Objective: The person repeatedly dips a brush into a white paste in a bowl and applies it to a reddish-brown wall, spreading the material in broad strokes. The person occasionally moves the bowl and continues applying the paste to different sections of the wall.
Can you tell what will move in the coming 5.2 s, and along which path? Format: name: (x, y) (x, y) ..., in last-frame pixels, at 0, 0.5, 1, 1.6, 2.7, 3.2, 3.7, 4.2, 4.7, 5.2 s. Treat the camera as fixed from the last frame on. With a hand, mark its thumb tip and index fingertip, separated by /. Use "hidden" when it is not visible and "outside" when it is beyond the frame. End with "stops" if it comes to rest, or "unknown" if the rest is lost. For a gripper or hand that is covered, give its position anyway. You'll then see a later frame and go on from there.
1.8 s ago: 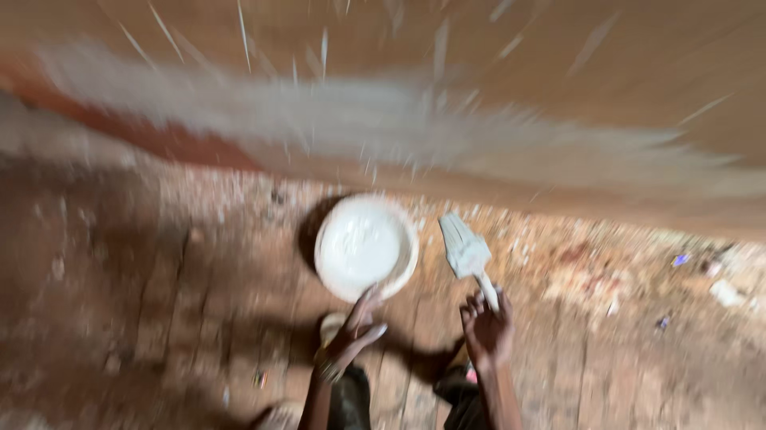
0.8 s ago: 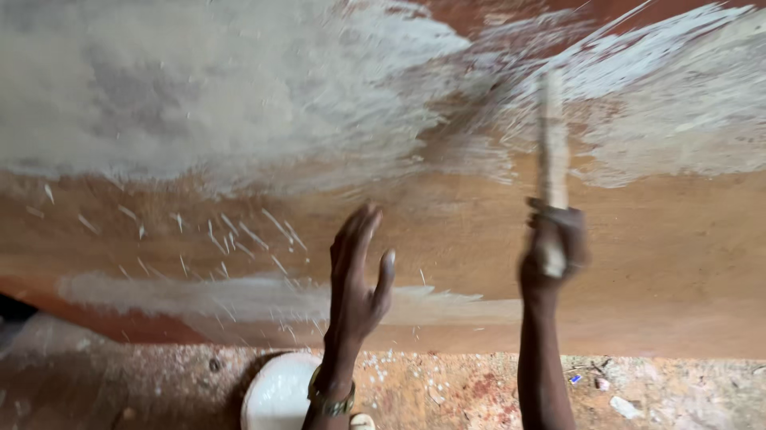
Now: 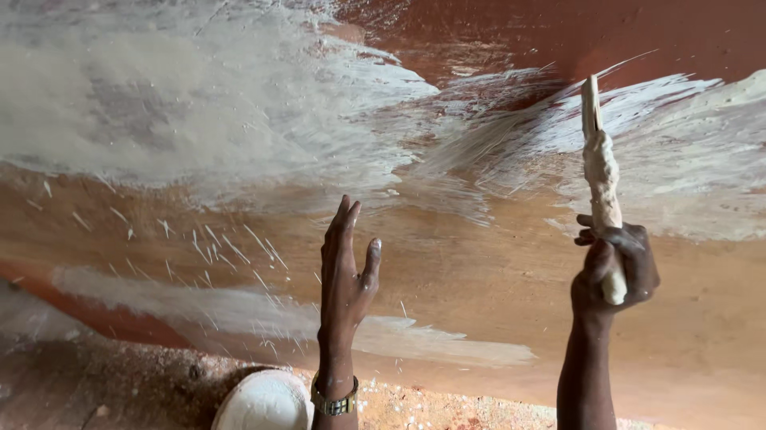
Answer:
paste-covered paintbrush: (603, 184) (415, 240) (553, 182) (519, 220) (577, 230) (462, 251) (497, 229) (496, 247) (467, 238) (607, 242)
left hand: (375, 240)/(354, 202) (347, 287)/(348, 243) (357, 261)/(343, 221) (348, 254)/(328, 216) (345, 264)/(343, 237) (340, 265)/(339, 237) (363, 265)/(357, 233) (335, 254)/(327, 232) (353, 250)/(351, 232) (370, 254)/(368, 236)
right hand: (591, 235)/(589, 232) (432, 282)/(432, 272) (538, 232)/(535, 231) (518, 267)/(514, 262) (549, 276)/(545, 271) (470, 292)/(461, 283) (487, 282)/(485, 274) (502, 291)/(517, 271) (471, 279)/(476, 263) (609, 295)/(617, 273)

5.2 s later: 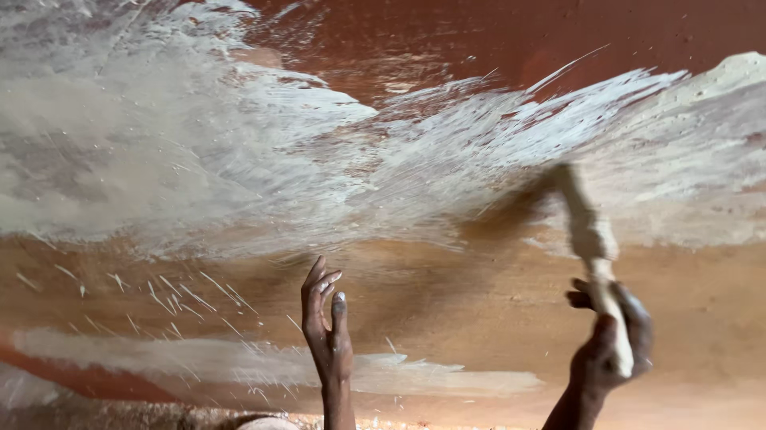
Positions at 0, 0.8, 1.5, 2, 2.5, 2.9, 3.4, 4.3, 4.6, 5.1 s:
paste-covered paintbrush: (596, 257) (490, 282) (410, 299) (558, 285) (410, 300) (566, 283) (393, 314) (371, 322) (496, 279) (386, 311)
left hand: (339, 292)/(338, 272) (363, 299)/(360, 275) (336, 306)/(329, 271) (341, 306)/(337, 268) (327, 307)/(317, 267) (354, 306)/(336, 266) (327, 305)/(311, 273) (305, 303)/(293, 271) (296, 306)/(291, 271) (287, 311)/(296, 275)
right hand: (605, 317)/(611, 291) (504, 325)/(502, 306) (426, 341)/(423, 324) (550, 339)/(554, 313) (427, 337)/(421, 324) (563, 341)/(564, 314) (406, 358)/(401, 344) (387, 350)/(381, 340) (516, 330)/(507, 315) (405, 343)/(398, 335)

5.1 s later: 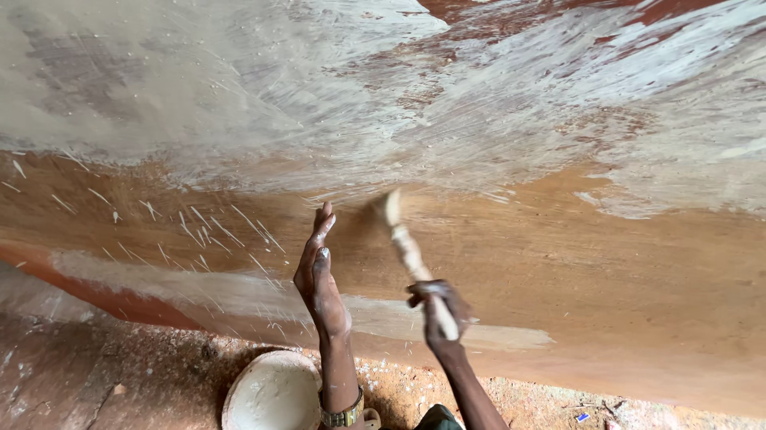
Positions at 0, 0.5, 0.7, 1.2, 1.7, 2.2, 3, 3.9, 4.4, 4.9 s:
paste-covered paintbrush: (413, 259) (555, 176) (498, 162) (470, 175) (419, 195) (547, 115) (533, 111) (517, 131) (416, 223) (618, 63)
left hand: (321, 249)/(329, 215) (282, 239)/(289, 211) (305, 245)/(296, 213) (328, 253)/(324, 208) (326, 244)/(323, 203) (342, 236)/(301, 199) (333, 236)/(292, 206) (386, 247)/(346, 202) (346, 234)/(331, 204) (347, 236)/(338, 207)
right hand: (431, 292)/(423, 283) (587, 229)/(568, 215) (524, 216)/(512, 203) (516, 209)/(491, 208) (462, 222)/(445, 216) (547, 174)/(544, 158) (540, 172)/(544, 162) (531, 206)/(530, 195) (446, 256)/(431, 249) (591, 143)/(600, 156)

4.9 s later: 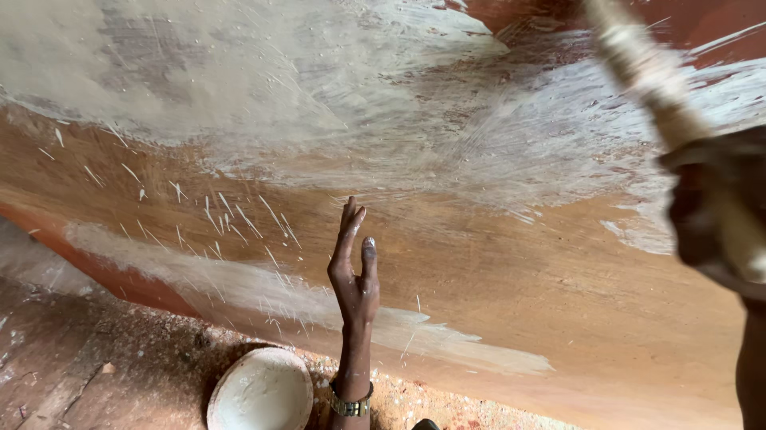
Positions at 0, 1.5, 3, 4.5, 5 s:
paste-covered paintbrush: (664, 102) (513, 240) (497, 240) (494, 275) (643, 286)
left hand: (370, 238)/(364, 209) (391, 245)/(383, 207) (420, 269)/(434, 245) (468, 257)/(457, 219) (445, 253)/(446, 222)
right hand: (630, 174)/(637, 187) (534, 286)/(523, 284) (514, 292)/(508, 275) (516, 319)/(514, 306) (618, 347)/(620, 326)

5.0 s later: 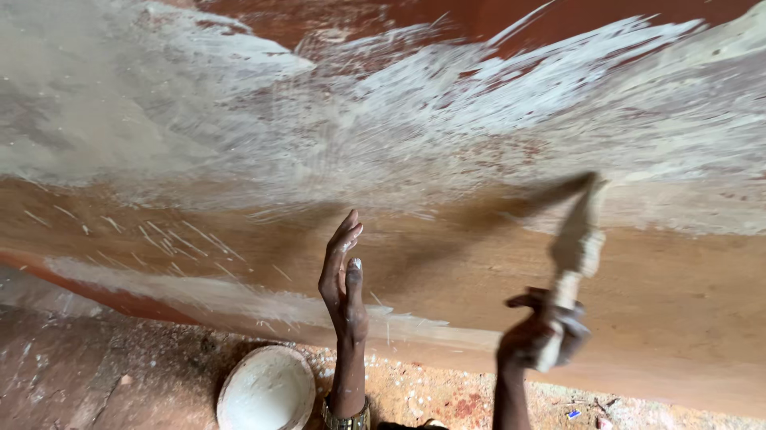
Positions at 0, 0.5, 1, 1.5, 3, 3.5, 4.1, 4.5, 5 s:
paste-covered paintbrush: (572, 265) (385, 273) (610, 273) (389, 283) (406, 274) (542, 265) (611, 274) (398, 259) (599, 266)
left hand: (352, 260)/(359, 226) (303, 259)/(316, 226) (311, 258)/(324, 226) (312, 265)/(322, 232) (346, 258)/(332, 221) (327, 268)/(311, 224) (327, 272)/(308, 225) (314, 274)/(290, 226) (324, 267)/(301, 218)
right hand: (547, 330)/(553, 307) (403, 307)/(397, 301) (573, 328)/(571, 302) (393, 324)/(388, 318) (424, 321)/(421, 312) (516, 301)/(510, 287) (575, 322)/(574, 302) (416, 306)/(413, 293) (570, 318)/(564, 299)

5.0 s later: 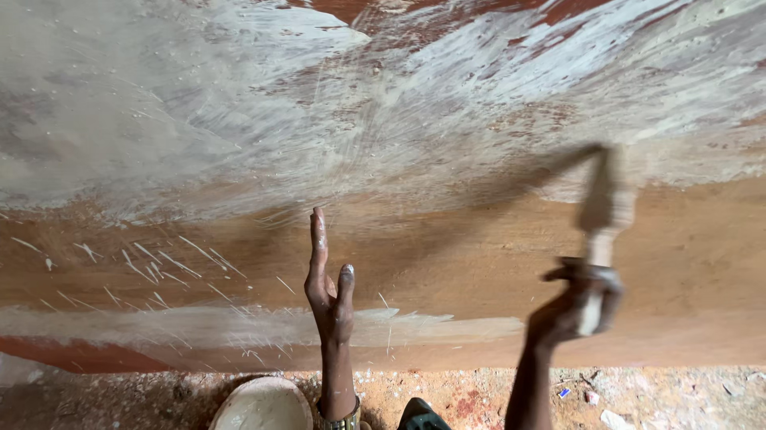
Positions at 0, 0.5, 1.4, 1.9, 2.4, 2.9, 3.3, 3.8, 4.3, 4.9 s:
paste-covered paintbrush: (602, 229) (583, 239) (592, 231) (397, 258) (604, 236) (397, 257) (597, 245) (425, 264) (488, 242) (569, 222)
left hand: (350, 263)/(316, 218) (364, 262)/(339, 217) (356, 259)/(328, 217) (341, 253)/(310, 215) (357, 256)/(306, 219) (343, 262)/(302, 223) (369, 262)/(339, 222) (351, 266)/(334, 225) (359, 265)/(344, 226) (337, 260)/(322, 226)
right hand: (586, 281)/(574, 266) (591, 282)/(580, 272) (594, 280)/(583, 272) (406, 297)/(403, 287) (572, 276)/(569, 263) (413, 294)/(412, 285) (583, 290)/(580, 274) (439, 310)/(437, 294) (488, 291)/(481, 275) (556, 279)/(555, 262)

